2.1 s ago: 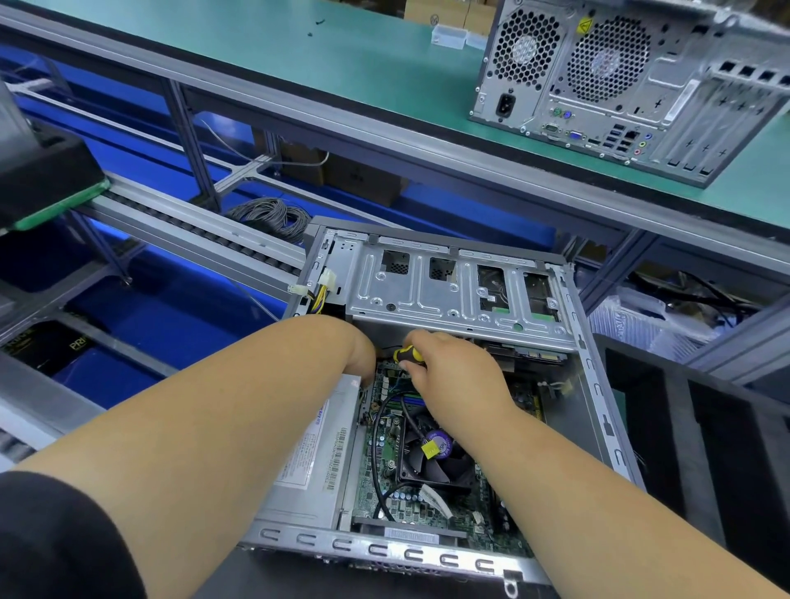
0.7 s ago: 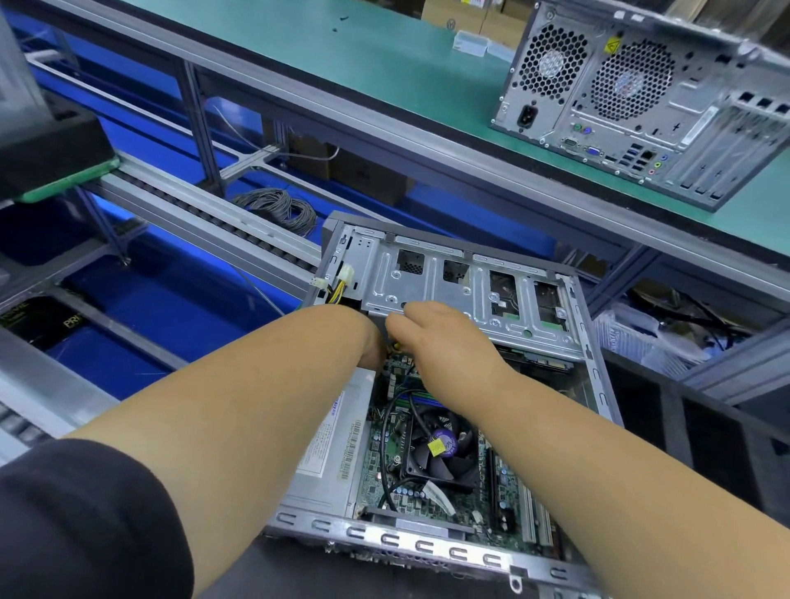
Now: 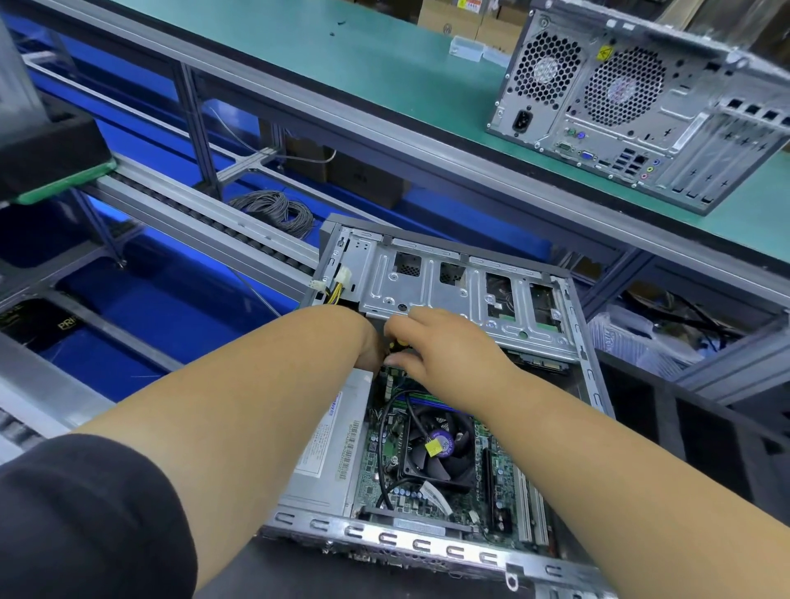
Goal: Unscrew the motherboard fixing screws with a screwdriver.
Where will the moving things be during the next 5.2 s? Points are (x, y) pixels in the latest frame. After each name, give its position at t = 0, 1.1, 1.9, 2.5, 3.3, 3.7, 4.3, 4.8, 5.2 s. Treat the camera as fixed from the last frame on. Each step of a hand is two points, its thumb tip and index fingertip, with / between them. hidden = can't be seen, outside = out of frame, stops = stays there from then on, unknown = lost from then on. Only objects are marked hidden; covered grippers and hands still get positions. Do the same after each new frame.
left hand: (361, 366)/(358, 361) (363, 366)/(355, 364) (357, 371)/(347, 370) (359, 367)/(349, 366) (360, 365)/(351, 366) (354, 369)/(347, 369) (359, 367)/(353, 365) (359, 367)/(346, 369) (351, 364)/(341, 367)
right hand: (390, 350)/(392, 330) (388, 351)/(393, 337) (400, 346)/(400, 329) (394, 342)/(399, 327) (393, 351)/(403, 339) (407, 356)/(402, 341) (392, 358)/(399, 343) (390, 360)/(412, 354) (388, 364)/(408, 345)

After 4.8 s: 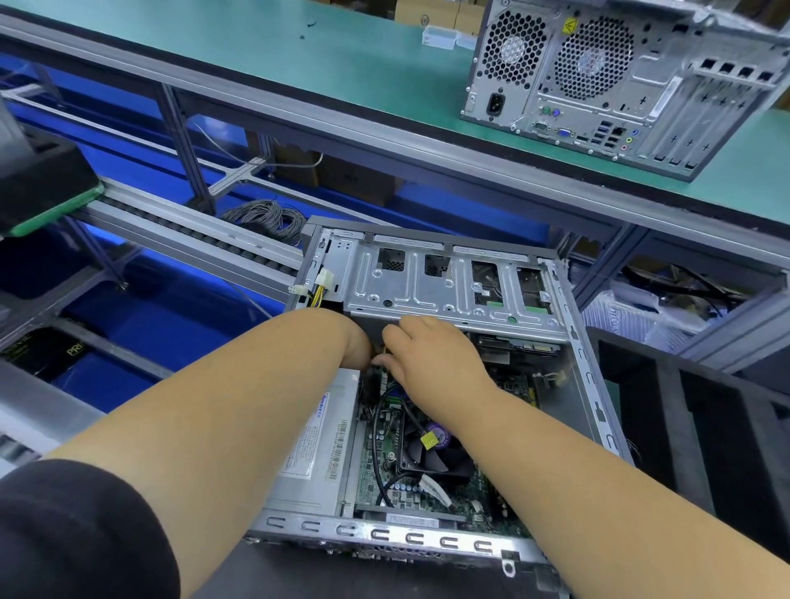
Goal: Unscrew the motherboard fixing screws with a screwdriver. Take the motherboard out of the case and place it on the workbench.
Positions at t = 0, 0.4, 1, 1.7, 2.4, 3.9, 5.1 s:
yellow and black screwdriver: (383, 350) (384, 351) (388, 352) (395, 350) (392, 350) outside outside
left hand: (353, 367)/(341, 370) (345, 364)/(336, 368) (350, 368)/(346, 370) (344, 366)/(344, 362) (353, 365)/(361, 351) (748, 518)/(730, 518) (757, 562)/(756, 567)
right hand: (379, 356)/(401, 349) (378, 361)/(397, 340) (395, 363)/(404, 350) (411, 358)/(418, 349) (405, 354)/(412, 346) outside (725, 580)/(772, 597)

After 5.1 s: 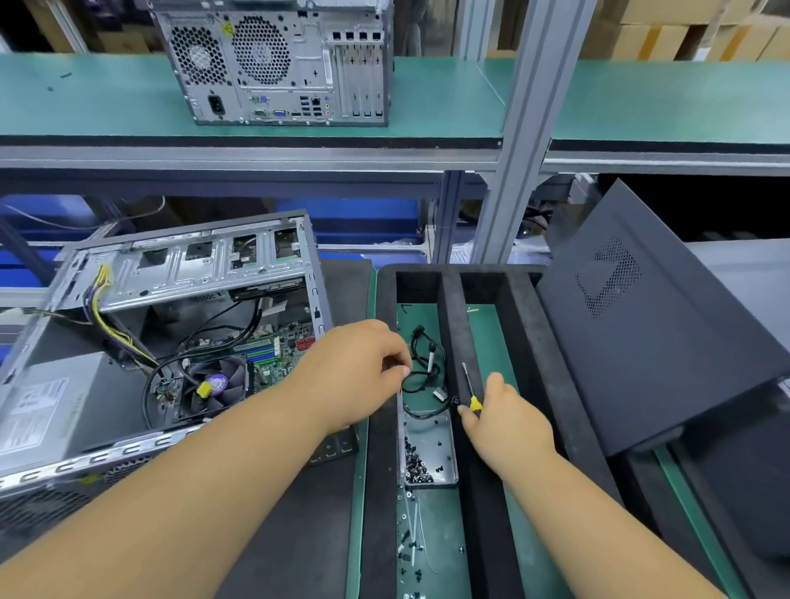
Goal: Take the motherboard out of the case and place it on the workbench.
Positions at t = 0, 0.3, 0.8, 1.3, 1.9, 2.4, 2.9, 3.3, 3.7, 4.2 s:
yellow and black screwdriver: (475, 403) (459, 433) hidden hidden hidden hidden hidden hidden hidden hidden
green motherboard with CPU fan: (241, 377) (241, 377) (227, 386) (210, 382) (224, 374) (239, 376) (224, 367) (232, 372) (222, 363) (209, 345)
left hand: (406, 365)/(411, 369) (254, 332)/(258, 317) (136, 375)/(135, 342) (128, 376)/(140, 353) (158, 393)/(187, 392) (188, 423)/(206, 413) (162, 420)/(129, 414) (135, 418)/(170, 377) (139, 408)/(149, 395) (126, 393)/(156, 381)
right hand: (462, 401)/(489, 397) (391, 321)/(402, 310) (232, 408)/(219, 355) (226, 409)/(215, 349) (225, 381)/(220, 335) (228, 377)/(220, 329) (207, 350)/(210, 319) (213, 346)/(214, 319) (208, 336)/(208, 313) (259, 325)/(243, 318)

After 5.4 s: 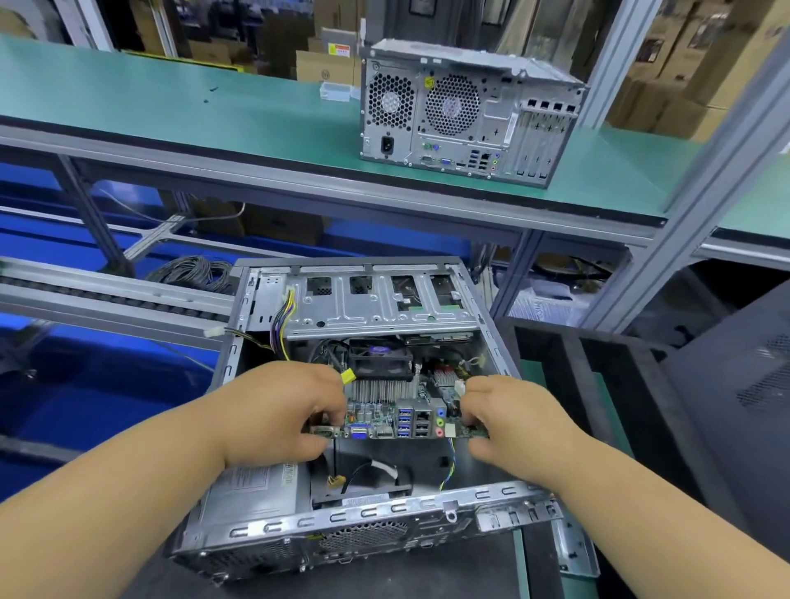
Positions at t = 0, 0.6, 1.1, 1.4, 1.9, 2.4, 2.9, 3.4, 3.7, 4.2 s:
green motherboard with CPU fan: (401, 393) (400, 402) (400, 401) (401, 401) (393, 389) (387, 383) (397, 389) (382, 397) (391, 395) (390, 410)
left hand: (331, 443)/(340, 427) (322, 455)/(323, 442) (330, 460)/(329, 439) (324, 454)/(328, 442) (323, 439)/(329, 429) (325, 426)/(333, 414) (326, 438)/(330, 426) (325, 441)/(327, 429) (328, 444)/(330, 431) (333, 461)/(332, 442)
right hand: (473, 439)/(474, 423) (497, 438)/(481, 411) (511, 458)/(506, 435) (509, 449)/(500, 426) (475, 434)/(451, 407) (470, 424)/(444, 399) (529, 457)/(511, 422) (378, 383)/(396, 373) (379, 372)/(404, 355) (363, 399)/(397, 355)

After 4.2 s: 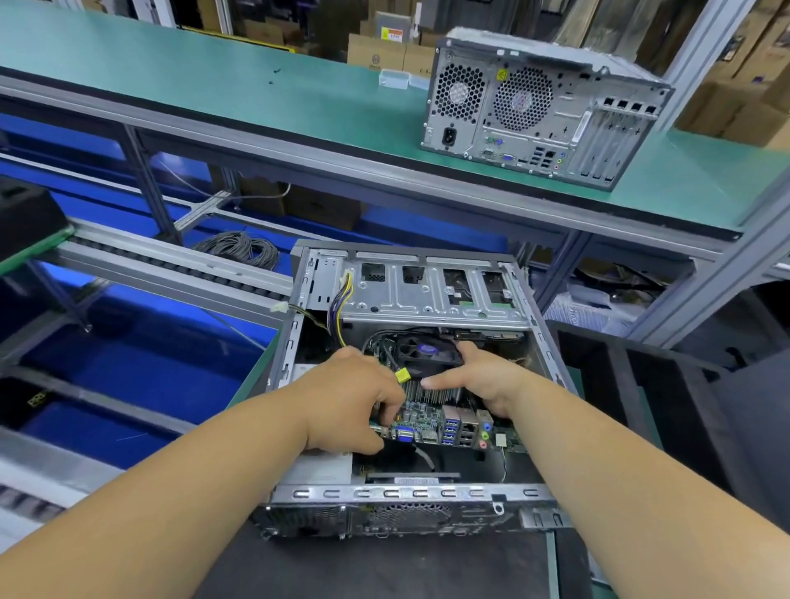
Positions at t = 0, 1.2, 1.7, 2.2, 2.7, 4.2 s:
green motherboard with CPU fan: (438, 398) (434, 389) (443, 389) (441, 382) (439, 380) (455, 394)
left hand: (383, 440)/(384, 422) (390, 432)/(388, 376) (373, 410)/(382, 411) (369, 399)/(389, 389) (367, 403)/(384, 390) (362, 418)/(382, 406)
right hand: (414, 384)/(443, 345) (421, 377)/(436, 355) (428, 371)/(438, 355) (419, 358)/(451, 346) (419, 352)/(456, 344) (553, 477)/(548, 430)

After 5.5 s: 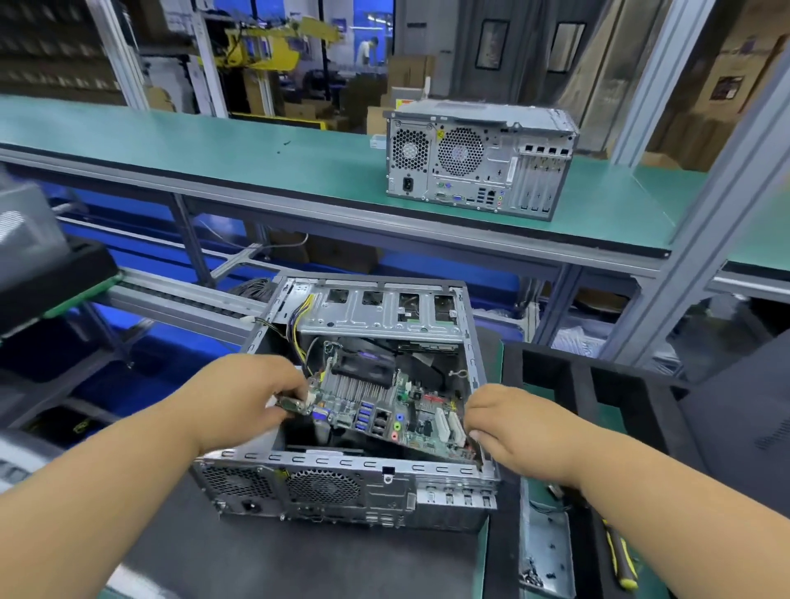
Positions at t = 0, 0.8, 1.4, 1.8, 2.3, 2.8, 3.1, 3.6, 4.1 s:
green motherboard with CPU fan: (380, 401) (362, 377) (345, 362) (335, 360) (360, 384) (360, 374) (395, 352) (451, 468) outside
left hand: (288, 410)/(305, 401) (292, 382)/(300, 370) (290, 362)/(293, 360) (288, 339)/(289, 339) (292, 341)/(290, 320) (262, 320)/(264, 309) (225, 306)/(259, 302) (258, 341)/(321, 374) outside
right hand: (470, 427)/(471, 434) (422, 431)/(431, 421) (405, 403)/(408, 399) (350, 371)/(380, 385) (344, 346)/(349, 365) (340, 322)/(352, 345) (390, 288)/(375, 297) (396, 390)/(403, 362) outside/(664, 521)

